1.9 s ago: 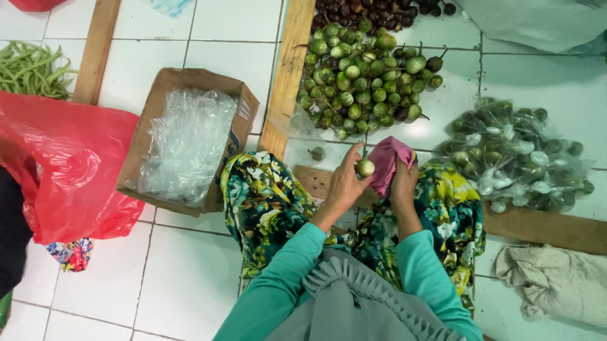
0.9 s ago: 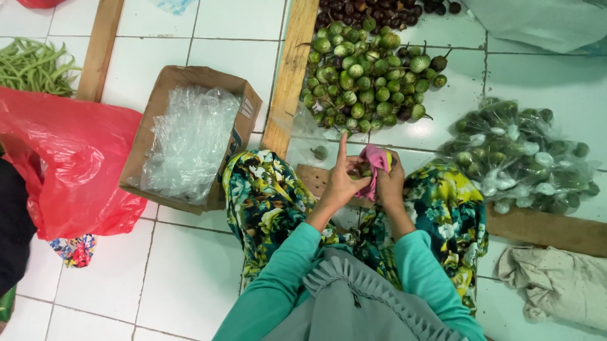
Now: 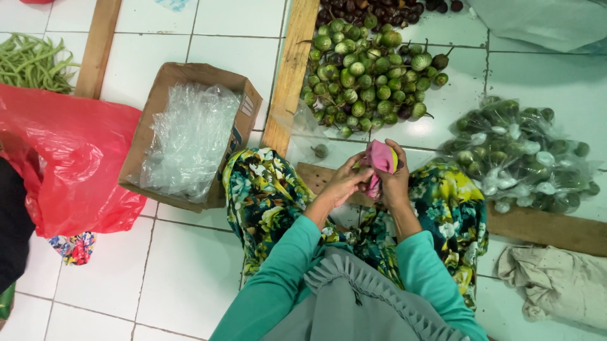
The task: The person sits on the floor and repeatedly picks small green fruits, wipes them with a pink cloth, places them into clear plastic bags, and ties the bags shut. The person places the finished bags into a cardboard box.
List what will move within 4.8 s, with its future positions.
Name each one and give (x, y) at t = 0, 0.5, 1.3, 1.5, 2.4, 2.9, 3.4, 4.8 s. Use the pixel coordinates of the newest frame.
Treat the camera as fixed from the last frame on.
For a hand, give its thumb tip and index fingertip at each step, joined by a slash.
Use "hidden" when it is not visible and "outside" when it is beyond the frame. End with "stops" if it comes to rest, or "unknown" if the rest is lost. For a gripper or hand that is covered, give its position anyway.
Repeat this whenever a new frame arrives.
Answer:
pink cloth: (379, 163) (400, 161) (394, 162) (376, 165) (355, 178) (355, 178) (355, 178) (378, 162)
small round green fruit: (365, 171) (370, 177) (373, 168) (366, 174) (317, 142) hidden hidden hidden
small clear plastic bag: (305, 130) (305, 130) (305, 130) (305, 130) (305, 130) (299, 127) (317, 121) (294, 120)
left hand: (373, 170)/(366, 151) (372, 172)/(369, 168) (370, 161)/(369, 162) (370, 166)/(367, 166) (286, 140)/(282, 126) (278, 120)/(277, 118) (301, 119)/(301, 120) (344, 138)/(340, 135)
right hand: (369, 164)/(388, 140) (402, 152)/(420, 149) (398, 159)/(406, 150) (377, 162)/(384, 149) (328, 135)/(328, 139) (287, 104)/(294, 99) (325, 111)/(330, 112) (378, 161)/(383, 149)

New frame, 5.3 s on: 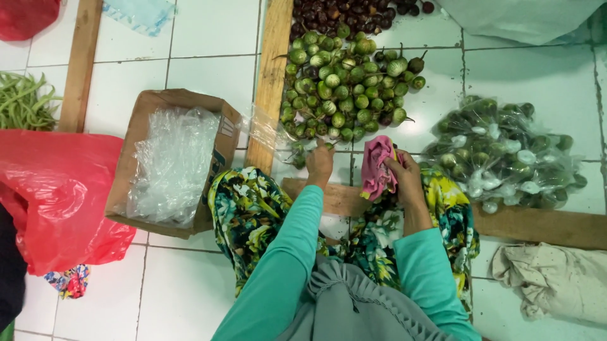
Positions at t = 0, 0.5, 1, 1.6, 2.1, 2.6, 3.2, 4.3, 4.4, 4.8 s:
pink cloth: (377, 166) (343, 184) (344, 180) (379, 171) (354, 183) (347, 186) (347, 180) (337, 183) (339, 186) (357, 163)
small pale green fruit: (327, 145) (336, 189) (341, 188) (330, 182) (335, 192) (334, 194) (335, 191) (326, 196) (328, 196) (331, 194)
left hand: (334, 150)/(321, 143) (344, 178)/(347, 180) (342, 176)/(343, 178) (336, 191)/(331, 171) (339, 199)/(326, 163) (341, 202)/(327, 165) (340, 198)/(312, 163) (336, 200)/(312, 162) stops
right hand: (384, 157)/(388, 150) (337, 182)/(340, 171) (345, 181)/(348, 165) (393, 165)/(388, 162) (354, 177)/(354, 176) (338, 180)/(340, 180) (348, 181)/(346, 173) (329, 190)/(328, 180) (333, 184)/(331, 176) (333, 184)/(334, 174)

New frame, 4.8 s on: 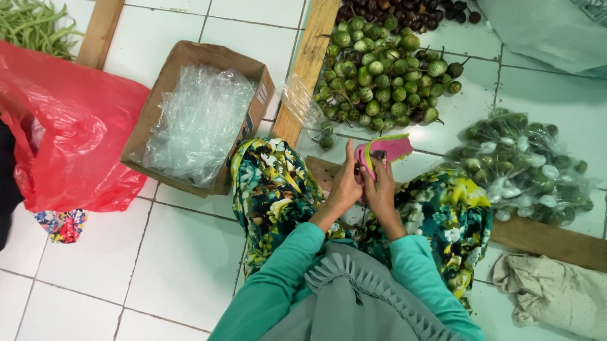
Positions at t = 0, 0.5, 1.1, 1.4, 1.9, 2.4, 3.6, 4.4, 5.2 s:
pink cloth: (382, 153) (390, 165) (393, 171) stops
small pale green fruit: (359, 175) (357, 170) (373, 169) (373, 171) (382, 158) (358, 130) hidden (366, 213) (355, 247)
small clear plastic bag: (309, 114) (309, 114) (309, 115) (309, 114) (340, 124) (345, 142) (336, 144) (365, 177) (371, 201)
left hand: (363, 183)/(349, 143) (359, 165)/(340, 152) (293, 88)/(280, 74) (293, 91)/(291, 92) (347, 139)/(348, 140) (346, 153)/(346, 152) (332, 136)/(330, 118) (368, 190)/(376, 197) (375, 221)/(371, 233)
right hand: (363, 166)/(365, 156) (377, 174)/(377, 154) (364, 167)/(368, 158) (361, 171)/(365, 161) (384, 164)/(388, 150) (341, 137)/(351, 125) (344, 144)/(344, 141) (374, 170)/(376, 149) (410, 196)/(418, 159)

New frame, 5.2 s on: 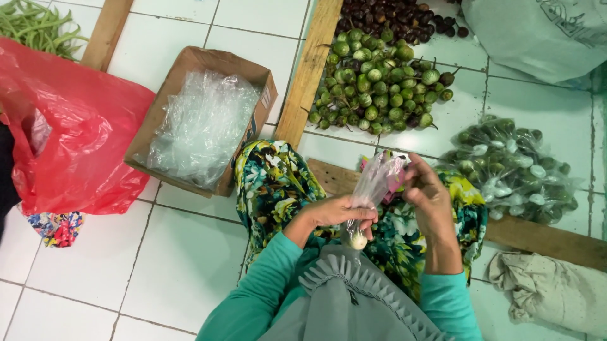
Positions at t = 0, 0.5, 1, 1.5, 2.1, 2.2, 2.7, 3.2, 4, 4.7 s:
small pale green fruit: (358, 241) (349, 233) (338, 236) (332, 232) (336, 229) (342, 226) hidden hidden hidden hidden
small clear plastic bag: (372, 197) (373, 208) (354, 222) (364, 213) (349, 221) (354, 217) (352, 201) stops
left hand: (377, 214)/(373, 227) (378, 211)/(365, 224) (363, 220)/(357, 227) (365, 214)/(358, 229) (360, 205)/(361, 218) (358, 202)/(360, 195) (356, 183)/(360, 177) (361, 185)/(354, 182) (350, 182)/(350, 178) (352, 185)/(354, 181)
right hand: (410, 189)/(416, 156) (399, 183)/(403, 179) (365, 225)/(356, 199) (416, 203)/(411, 203) (379, 230)/(373, 226) (382, 213)/(377, 214) (360, 184)/(357, 184) (363, 184)/(361, 183) (357, 185)/(363, 164) (352, 184)/(355, 181)

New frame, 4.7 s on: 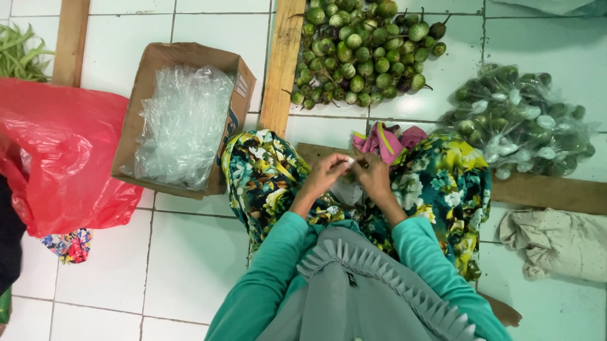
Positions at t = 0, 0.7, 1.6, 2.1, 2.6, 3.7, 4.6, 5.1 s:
pink cloth: (387, 142) (387, 142) (387, 142) (387, 142) (387, 142) (388, 141) (382, 144) (372, 130)
small clear plastic bag: (347, 182) (363, 177) (509, 99) (502, 96) (495, 91) stops
left hand: (348, 166)/(349, 161) (364, 156)/(365, 156) (470, 119)/(476, 95) (467, 126)/(473, 107) (425, 119)/(422, 107) (314, 77)/(306, 63) (324, 68)/(320, 53) (369, 143)/(370, 145)
right hand: (349, 163)/(352, 159) (365, 156)/(363, 149) (518, 108)/(516, 98) (522, 126)/(510, 111) (459, 119)/(447, 106) (363, 157)/(370, 139) (373, 148)/(370, 137) (364, 126)/(387, 108)

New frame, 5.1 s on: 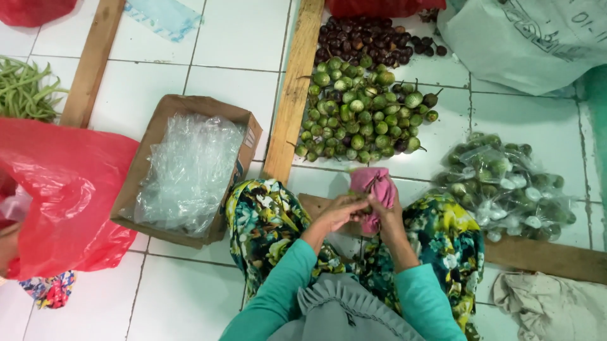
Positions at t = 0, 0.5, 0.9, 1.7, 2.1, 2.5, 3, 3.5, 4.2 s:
pink cloth: (374, 193) (386, 201) (366, 207) (358, 206) (363, 197) (378, 211) (362, 222) (361, 218) (381, 212)
small green fruit with stem: (357, 199) (358, 209) (359, 220) (358, 217) (352, 219) (357, 216) (352, 218) stops
left hand: (370, 202)/(370, 202) (356, 205)/(357, 210) (370, 230)/(362, 223) (365, 223)/(356, 209) (357, 220)/(350, 201) (357, 222)/(344, 195) (361, 226)/(334, 189) (366, 227)/(340, 188) (356, 223)/(337, 189)
right hand: (367, 190)/(387, 172) (421, 194)/(407, 181) (353, 207)/(353, 198) (373, 196)/(374, 182) (348, 213)/(353, 196) (383, 195)/(385, 190) (366, 199)/(362, 200) (351, 218)/(364, 190) (382, 203)/(387, 188)

